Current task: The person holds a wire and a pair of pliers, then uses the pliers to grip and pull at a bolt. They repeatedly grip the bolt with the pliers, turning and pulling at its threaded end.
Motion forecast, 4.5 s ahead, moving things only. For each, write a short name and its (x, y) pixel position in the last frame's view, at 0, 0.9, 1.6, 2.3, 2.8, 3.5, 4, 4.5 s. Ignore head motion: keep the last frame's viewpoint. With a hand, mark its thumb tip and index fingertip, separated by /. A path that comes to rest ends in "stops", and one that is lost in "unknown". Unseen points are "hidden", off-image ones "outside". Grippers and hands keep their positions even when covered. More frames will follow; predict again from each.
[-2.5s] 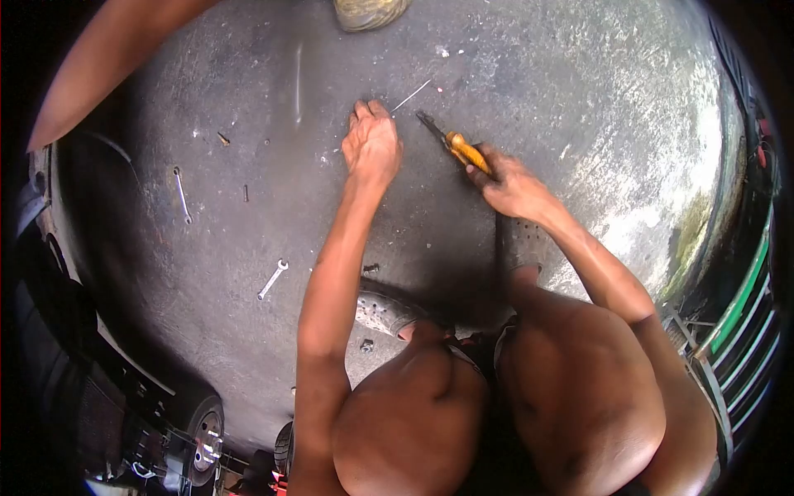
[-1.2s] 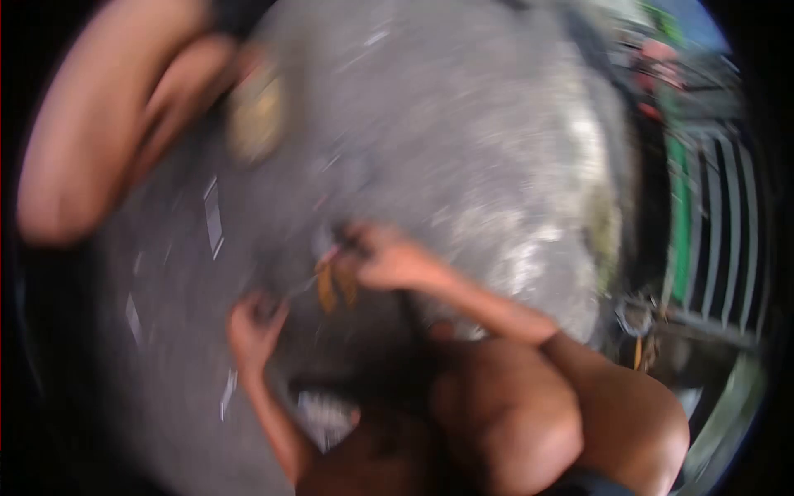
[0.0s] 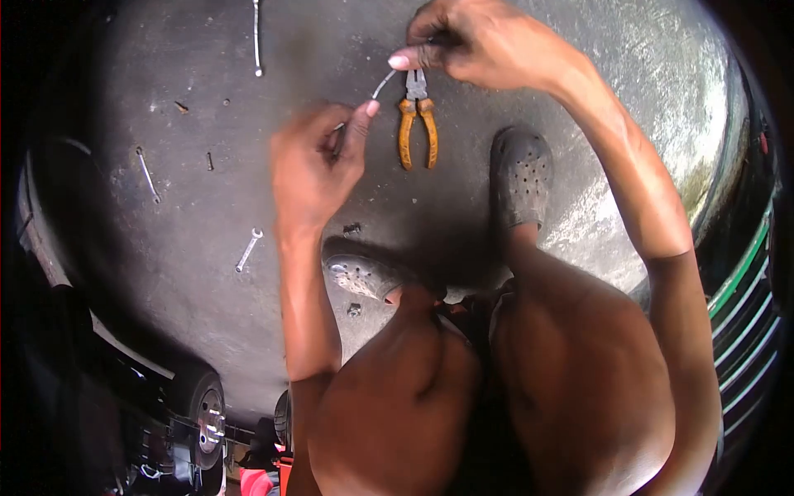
yellow-handled pliers: (417, 112) (417, 112) (417, 112) (418, 108) (424, 114) (393, 131) (413, 144) (397, 100)
thin silver wire: (385, 82) (368, 85) (505, 93) (500, 114) (539, 89) (553, 101) (354, 70) (354, 70)
left hand: (370, 107)/(354, 121) (349, 105)/(335, 124) (408, 130)/(403, 140) (410, 129)/(391, 135) (426, 138)/(411, 148) (447, 180)/(446, 153) (453, 187)/(445, 143) (365, 136)/(397, 141)
right hand: (403, 66)/(431, 49) (383, 75)/(412, 60) (531, 84)/(510, 104) (472, 125)/(473, 121) (510, 89)/(505, 108) (518, 95)/(511, 91) (456, 128)/(430, 132) (454, 105)/(437, 127)

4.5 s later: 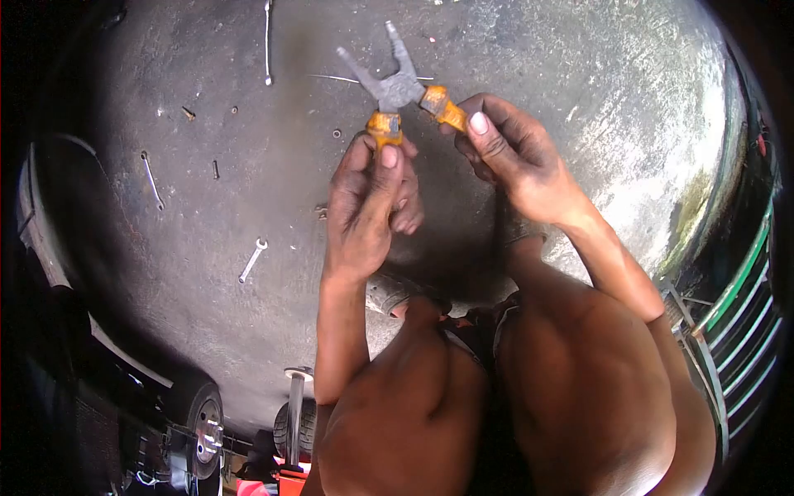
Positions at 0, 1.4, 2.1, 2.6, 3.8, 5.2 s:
yellow-handled pliers: (409, 112) (412, 123) (413, 129) (410, 125) (490, 127) (500, 165)
left hand: (380, 146)/(411, 152) (392, 139)/(411, 161) (412, 151)/(420, 163) (400, 152)/(397, 174) (415, 203)/(382, 225) (376, 170)/(352, 196)
right hand: (468, 117)/(450, 139) (434, 142)/(433, 175) (436, 164)/(433, 185) (439, 158)/(442, 190) (463, 165)/(419, 147) (498, 220)/(418, 242)

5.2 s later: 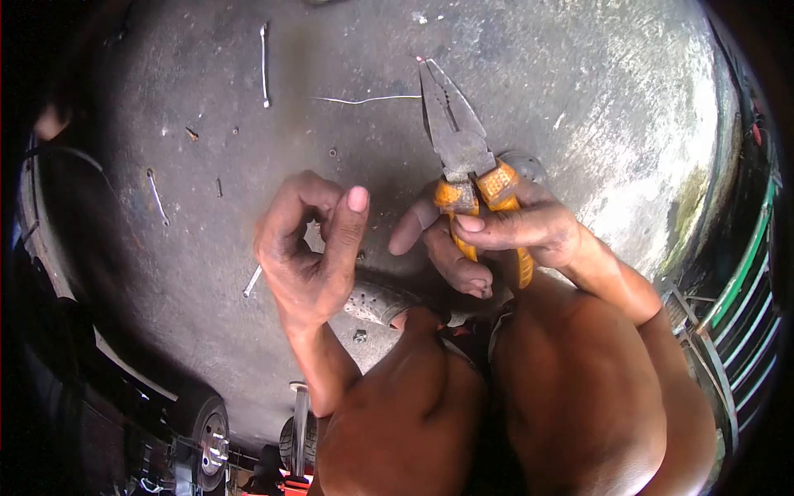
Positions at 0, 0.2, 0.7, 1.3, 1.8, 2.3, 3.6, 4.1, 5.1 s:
yellow-handled pliers: (473, 177) (476, 180) (456, 238) (423, 236) (420, 258) (414, 261) (408, 256) (408, 258) (422, 302)
left hand: (361, 188)/(340, 212) (364, 188)/(344, 212) (373, 221)/(363, 169) (391, 252)/(374, 213) (394, 317)/(314, 232) (378, 287)/(313, 245) (371, 273)/(310, 231) (366, 292)/(306, 231) (368, 360)/(330, 298)
right hand: (462, 227)/(399, 251) (464, 230)/(404, 256) (445, 310)/(397, 304) (419, 291)/(420, 264) (407, 284)/(411, 245) (409, 305)/(396, 254) (396, 300)/(412, 281) (403, 301)/(412, 265) (427, 280)/(379, 241)

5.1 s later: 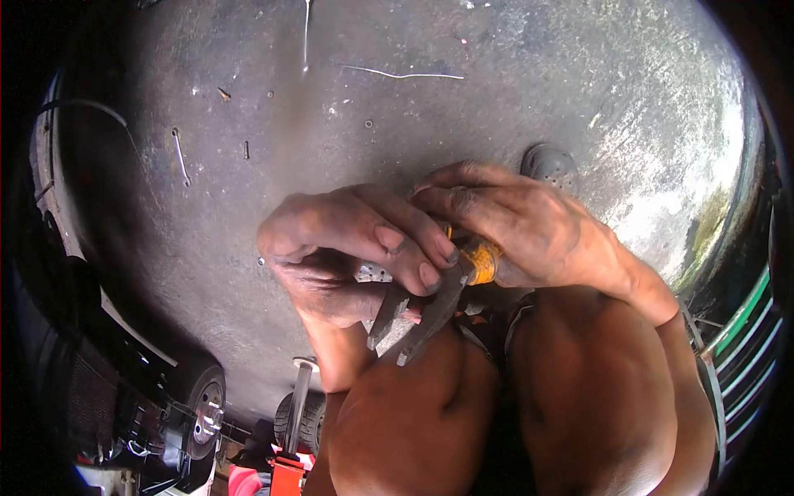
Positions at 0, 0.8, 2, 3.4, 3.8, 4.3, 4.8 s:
yellow-handled pliers: (459, 270) (458, 265) (442, 266) stops
left hand: (406, 319)/(381, 237) (400, 314)/(359, 224) (358, 347)/(267, 206) (281, 381)/(269, 258) (274, 379)/(263, 264) (270, 394)/(280, 283) (279, 370)/(284, 274)
right hand: (464, 251)/(423, 201) (463, 259)/(423, 210) (437, 298)/(414, 232) (450, 262)/(420, 209) (455, 259)/(429, 206) (458, 259)/(422, 203) (455, 259)/(419, 200)

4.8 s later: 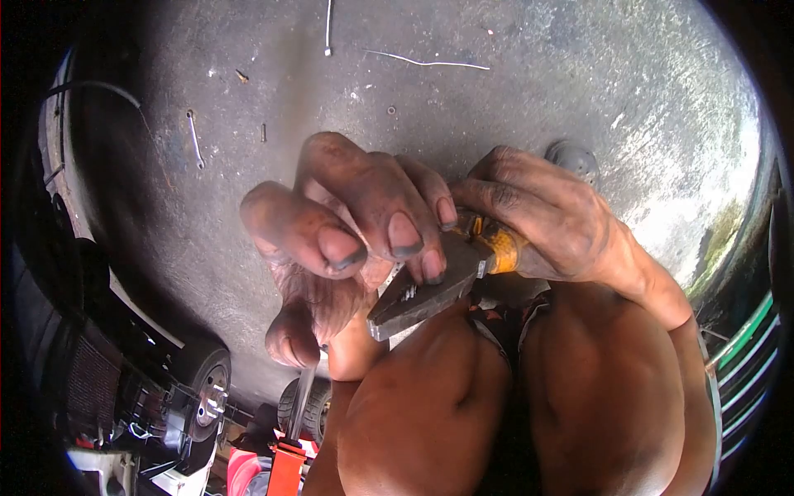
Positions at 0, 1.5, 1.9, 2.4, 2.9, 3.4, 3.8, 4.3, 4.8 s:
left hand: (297, 365)/(313, 261) (271, 391)/(326, 279) (321, 414)/(329, 300) (306, 419)/(333, 328) (264, 395)/(345, 322) (254, 387)/(335, 317) (261, 391)/(351, 312) (302, 436)/(357, 355) (299, 433)/(373, 378)

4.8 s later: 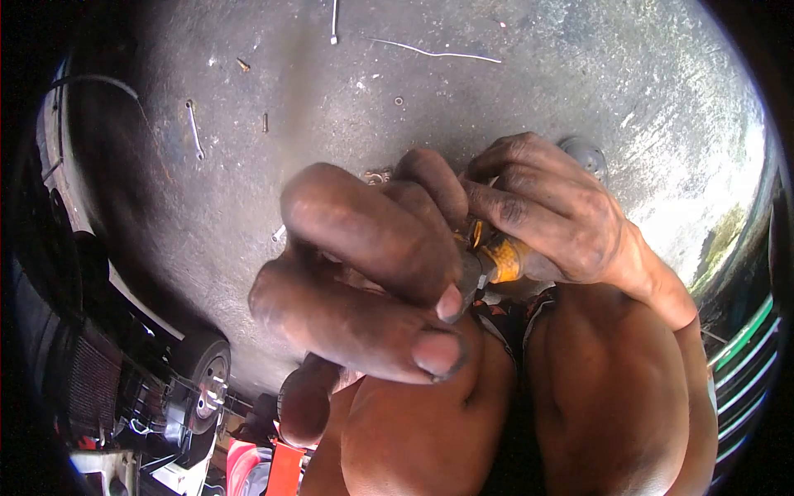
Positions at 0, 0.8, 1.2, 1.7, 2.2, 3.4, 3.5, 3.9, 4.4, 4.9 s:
yellow-handled pliers: (485, 264) (485, 266) (472, 241) (472, 221) stops
left hand: (318, 453)/(403, 402) (252, 437)/(375, 385) (244, 360)/(319, 264) (249, 317)/(338, 205) (253, 292)/(341, 185) (249, 357)/(288, 219) (249, 357)/(288, 219) (243, 346)/(286, 209) (239, 339)/(292, 196) (239, 349)/(292, 204)
right hand: (493, 248)/(455, 191) (496, 259)/(460, 196) (494, 249)/(471, 188) (495, 239)/(476, 176) (484, 237)/(469, 171) (502, 232)/(471, 164) stops

